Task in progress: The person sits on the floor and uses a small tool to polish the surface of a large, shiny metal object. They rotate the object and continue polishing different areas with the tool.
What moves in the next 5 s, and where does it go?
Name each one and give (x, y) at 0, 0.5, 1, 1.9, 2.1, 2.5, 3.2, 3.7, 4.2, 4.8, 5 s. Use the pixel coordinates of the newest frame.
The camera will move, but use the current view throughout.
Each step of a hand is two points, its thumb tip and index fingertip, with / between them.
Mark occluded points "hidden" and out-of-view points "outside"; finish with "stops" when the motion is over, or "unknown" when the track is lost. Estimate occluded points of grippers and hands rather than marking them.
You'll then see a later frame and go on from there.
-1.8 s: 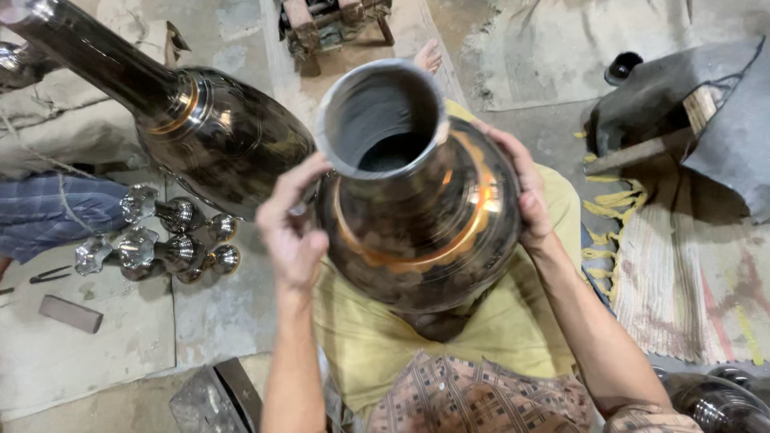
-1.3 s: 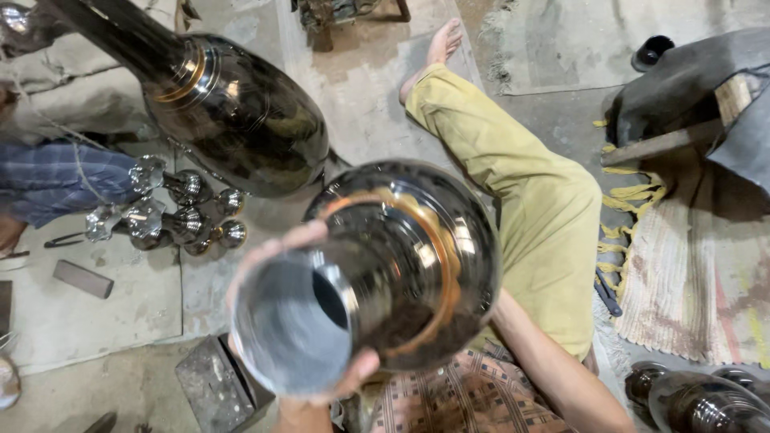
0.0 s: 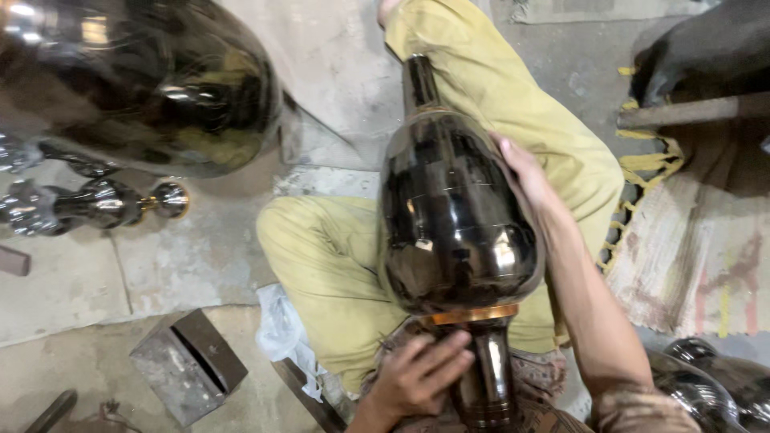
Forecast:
large glossy black metal vase with copper band: (460, 223) (457, 216) (452, 214) (452, 211) (454, 211) (452, 213) (444, 222) stops
black metal dividers: (608, 285) (608, 285) (608, 285) (608, 285) (608, 285) (608, 285) (606, 272) (601, 275) (621, 292) (539, 290) (538, 283)
small orange-handled tool: hidden hidden hidden hidden hidden hidden hidden hidden hidden (327, 280) (385, 280)
left hand: (438, 365)/(460, 352) (384, 256)/(371, 223) (390, 231)/(367, 214) (370, 224)/(372, 205) (378, 224)/(375, 204) (379, 213)/(375, 195) (312, 256)/(315, 240) (292, 306)/(288, 300) (293, 297)/(284, 295) (316, 262)/(318, 254) (426, 271)/(438, 268)
right hand: (505, 141)/(485, 135) (543, 205)/(517, 184) (528, 207)/(519, 184) (523, 205)/(517, 173) (527, 207)/(518, 174) (526, 205)/(518, 175) (597, 274)/(610, 255) (587, 284)/(604, 269) (627, 295)/(617, 284) (537, 298)/(556, 272) (536, 286)/(558, 263)

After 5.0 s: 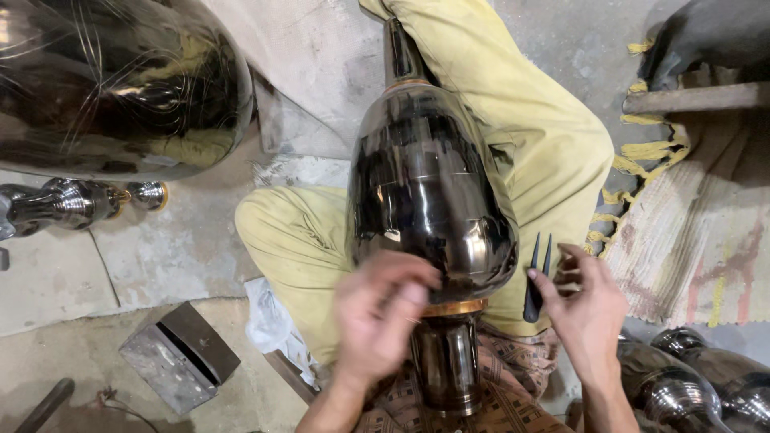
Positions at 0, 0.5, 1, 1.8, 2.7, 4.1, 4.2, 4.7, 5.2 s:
large glossy black metal vase with copper band: (433, 202) (433, 202) (439, 203) (438, 196) (438, 190) (437, 216) (437, 216) (438, 211) (450, 233)
black metal dividers: (537, 280) (529, 242) (529, 242) (529, 242) (529, 242) (546, 295) (556, 316) outside outside
small orange-handled tool: (369, 284) (544, 283) (507, 158) (509, 157) (524, 158) hidden hidden hidden hidden
left hand: (411, 287)/(426, 278) (496, 299)/(469, 252) (429, 245)/(384, 195) (430, 247)/(385, 191) (422, 245)/(385, 193) (410, 299)/(418, 288) (436, 321)/(441, 309) (422, 353)/(414, 339) (453, 364)/(480, 357)
right hand: (534, 274)/(560, 249) (534, 299)/(534, 296) (479, 177)/(506, 125) (469, 173)/(475, 155) (492, 174)/(501, 165) (544, 291)/(557, 282) (555, 313)/(565, 289) outside/(519, 413) outside/(520, 419)

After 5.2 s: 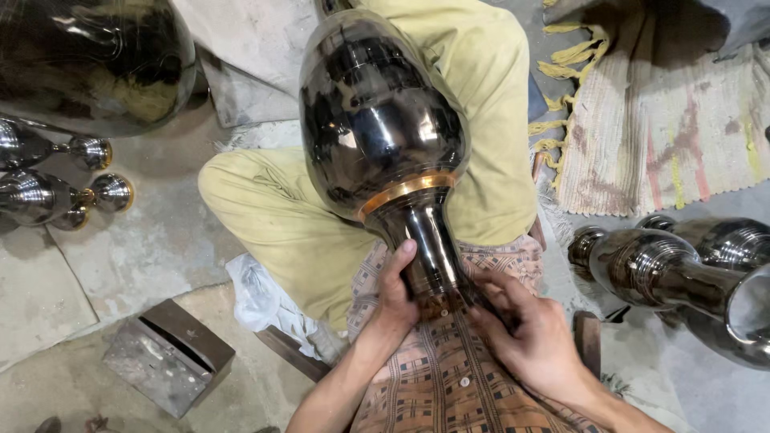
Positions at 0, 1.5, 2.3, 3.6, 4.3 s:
large glossy black metal vase with copper band: (383, 126) (377, 112) (361, 76) stops
black metal dividers: (487, 303) (529, 242) (466, 80) (461, 76) (425, 76)
left hand: (411, 243)/(439, 241) (403, 248)/(419, 230) (415, 157)/(385, 149) (438, 139)/(420, 92) (437, 136)/(417, 94)
right hand: (476, 311)/(480, 275) (516, 260)/(487, 212) (465, 98)/(456, 61) (466, 79)/(445, 60) (454, 66)/(431, 58)

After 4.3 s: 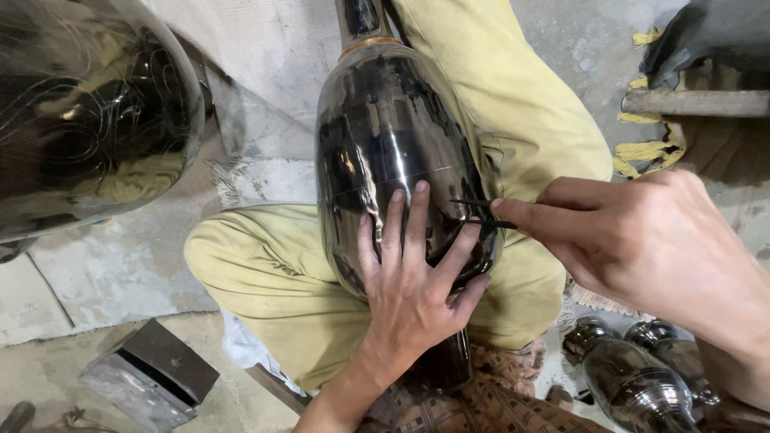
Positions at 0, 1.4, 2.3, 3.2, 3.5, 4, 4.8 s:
large glossy black metal vase with copper band: (407, 171) (397, 173) (387, 173) stops
black metal dividers: (496, 215) (482, 211) (493, 196) (497, 209) (493, 209) (495, 208) (464, 218)
left hand: (487, 275)/(476, 221) (492, 265)/(469, 226) (500, 249)/(462, 209) (451, 268)/(350, 192) (448, 268)/(349, 192) (445, 267)/(347, 193) (438, 266)/(346, 193)
right hand: (542, 233)/(512, 206) (561, 213)/(494, 181) (535, 170)/(493, 162) (532, 198)/(453, 209) (531, 200)/(454, 211) (531, 204)/(461, 206) (489, 213)/(441, 208)

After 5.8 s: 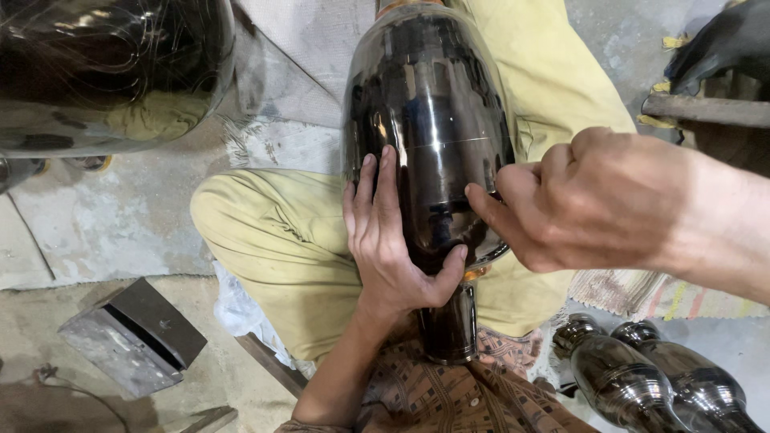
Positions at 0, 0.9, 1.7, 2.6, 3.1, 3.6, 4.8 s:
large glossy black metal vase with copper band: (428, 144) (432, 141) (457, 138) (456, 139) (458, 138) (425, 146) (432, 155)
black metal dividers: (494, 195) (551, 201) (540, 171) (536, 171) (568, 198) (534, 123) (572, 196)
left hand: (459, 240)/(385, 158) (457, 239)/(382, 156) (464, 234)/(407, 161) (463, 235)/(407, 160) (455, 228)/(396, 155) (359, 202)/(320, 134) (494, 255)/(488, 207)
right hand: (523, 191)/(474, 173) (567, 239)/(523, 206) (583, 162)/(529, 162) (581, 163)/(528, 166) (584, 198)/(530, 152) (523, 134)/(516, 133) (562, 224)/(567, 166)

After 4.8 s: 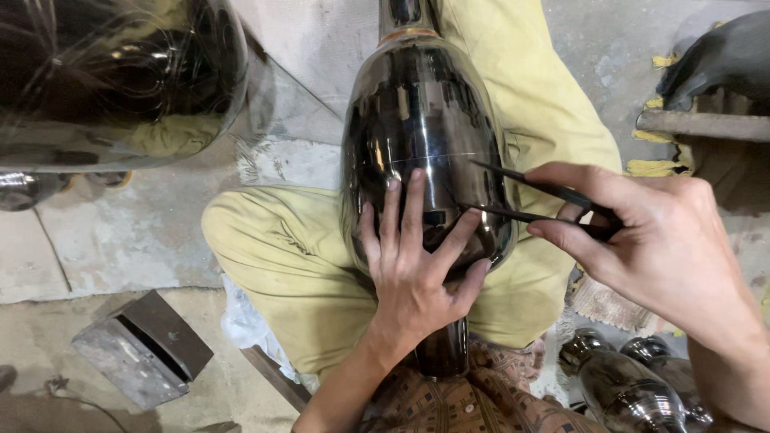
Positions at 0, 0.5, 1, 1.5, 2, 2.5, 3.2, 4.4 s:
large glossy black metal vase with copper band: (423, 166) (426, 165) (425, 165) (424, 165) (424, 164) (424, 163) (402, 164) (398, 161)
black metal dividers: (551, 202) (542, 206) (538, 206) (538, 206) (538, 206) (526, 205) hidden hidden
right hand: (543, 229)/(545, 174) (538, 235)/(529, 185) (537, 234)/(526, 183) (539, 234)/(525, 184) (536, 234)/(523, 182) (535, 229)/(516, 180) (475, 181)/(500, 179) (493, 169)/(484, 163)

